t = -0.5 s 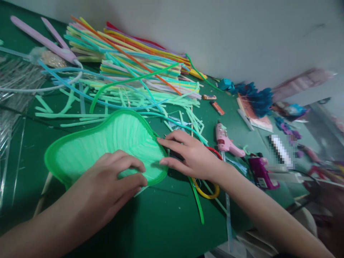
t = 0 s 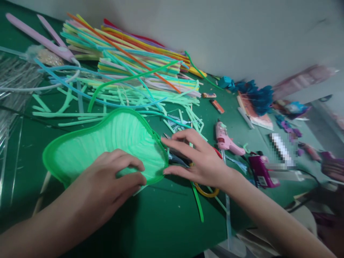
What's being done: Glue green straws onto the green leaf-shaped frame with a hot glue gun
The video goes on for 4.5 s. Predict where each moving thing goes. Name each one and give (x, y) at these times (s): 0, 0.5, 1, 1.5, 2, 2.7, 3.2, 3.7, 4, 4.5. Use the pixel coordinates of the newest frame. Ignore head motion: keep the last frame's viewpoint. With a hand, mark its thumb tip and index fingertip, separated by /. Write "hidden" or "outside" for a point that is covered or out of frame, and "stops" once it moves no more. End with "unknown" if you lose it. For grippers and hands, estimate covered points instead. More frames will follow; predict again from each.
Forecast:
left hand: (138, 179)/(144, 184) (137, 179)/(144, 185) (137, 178)/(143, 184) (140, 179)/(146, 177) (136, 178)/(154, 179) (138, 180)/(152, 183) stops
right hand: (163, 176)/(161, 145) (162, 175)/(160, 179) (163, 175)/(161, 181) (158, 181)/(167, 161) (160, 182)/(163, 166) (163, 174)/(165, 173) (163, 177)/(166, 174) (168, 150)/(164, 148) (162, 148)/(160, 144) (165, 149)/(159, 146)

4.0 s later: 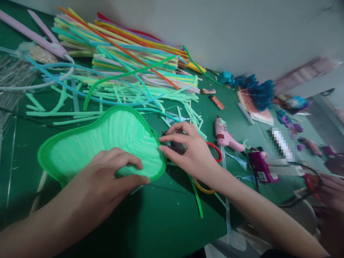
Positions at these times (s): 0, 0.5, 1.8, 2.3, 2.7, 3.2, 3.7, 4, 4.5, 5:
left hand: (133, 178)/(150, 182) (134, 178)/(149, 181) (134, 176)/(149, 181) (136, 178)/(149, 182) (135, 178)/(148, 182) (136, 178)/(150, 183) (135, 177)/(150, 182) (127, 183)/(143, 176) (125, 179)/(139, 179) (123, 181)/(138, 179)
right hand: (160, 146)/(157, 142) (163, 146)/(157, 144) (155, 137)/(157, 141) (156, 139)/(158, 143) (156, 139)/(157, 142) (156, 167)/(155, 145) (154, 179)/(155, 145) (153, 180)/(153, 146) (154, 177)/(154, 146) (147, 179)/(153, 145)

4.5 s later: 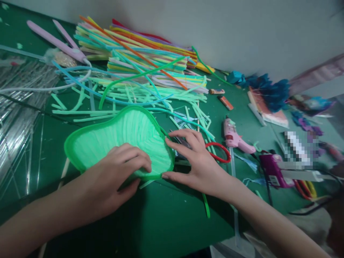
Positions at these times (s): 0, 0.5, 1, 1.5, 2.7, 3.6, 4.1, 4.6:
green leaf-shaped frame: (121, 146) (122, 147) (121, 148) (121, 146) (119, 149) (113, 152) stops
left hand: (135, 174)/(149, 174) (133, 176)/(148, 174) (132, 176)/(148, 176) (142, 178)/(154, 165) (135, 177)/(160, 172) (133, 182)/(156, 181) (145, 190)/(161, 180) (150, 189)/(160, 175)
right hand: (162, 174)/(162, 144) (155, 176)/(162, 143) (156, 174)/(161, 143) (164, 185)/(165, 141) (168, 172)/(166, 147) (170, 174)/(162, 157) (166, 176)/(161, 156) (166, 176)/(160, 157)

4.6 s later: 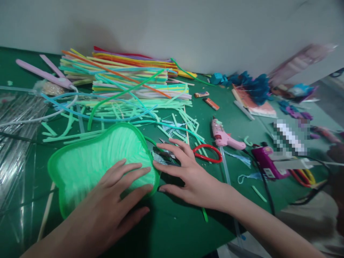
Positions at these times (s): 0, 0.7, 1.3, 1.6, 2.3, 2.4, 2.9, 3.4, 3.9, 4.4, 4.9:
green leaf-shaped frame: (103, 171) (103, 170) (104, 171) (104, 170) (104, 170) (105, 170) (105, 173) (107, 176) (93, 187) (23, 190) hidden
left hand: (144, 202)/(153, 186) (145, 206)/(157, 183) (145, 205)/(153, 173) (146, 203)/(153, 174) (147, 201)/(149, 170) (145, 198)/(148, 167) (148, 152)/(149, 153) (144, 150)/(147, 143) (138, 152)/(128, 137) unknown
right hand: (160, 186)/(152, 168) (160, 188)/(152, 168) (157, 185)/(153, 162) (154, 160)/(152, 156) (154, 155)/(152, 159) (155, 158)/(152, 159) (157, 170)/(153, 157) (165, 173)/(162, 177) (226, 127)/(216, 147) (127, 155)/(126, 113) unknown

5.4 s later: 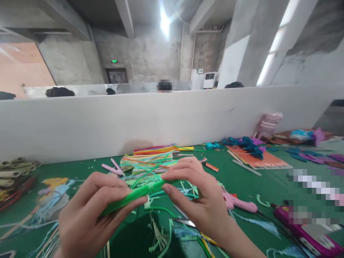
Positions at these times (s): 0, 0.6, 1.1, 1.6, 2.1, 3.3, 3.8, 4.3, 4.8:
green leaf-shaped frame: (141, 192) (145, 198) (149, 201) (138, 188) (148, 201) (151, 217) (150, 213) (146, 220) (143, 201)
left hand: (137, 193)/(130, 196) (142, 198)/(132, 199) (145, 201)/(149, 194) (120, 183)/(122, 180) (130, 192)/(136, 186) (140, 203)/(140, 207) (147, 207)/(150, 196) (138, 194)/(138, 195) (126, 169)/(126, 170)
right hand: (163, 183)/(162, 182) (161, 188)/(163, 190) (153, 200)/(154, 197) (170, 168)/(169, 160) (167, 180)/(166, 165) (151, 206)/(158, 195) (153, 204)/(154, 197) (150, 202)/(152, 192) (145, 212)/(150, 177)

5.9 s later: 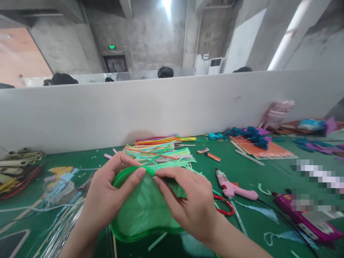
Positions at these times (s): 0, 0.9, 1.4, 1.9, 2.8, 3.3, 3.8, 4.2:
green leaf-shaped frame: (146, 204) (144, 207) (147, 185) (153, 184) (143, 157) (133, 191) (141, 184) (146, 170)
left hand: (144, 166)/(136, 169) (146, 169)/(139, 171) (140, 163)/(135, 145) (149, 169)/(154, 170) (129, 149)/(132, 149) unknown
right hand: (158, 178)/(153, 177) (157, 184)/(146, 182) (167, 172)/(164, 171) (164, 171)/(159, 171) (160, 164)/(158, 160) (136, 201)/(157, 146) (155, 169)/(160, 148) (169, 153)/(171, 161)

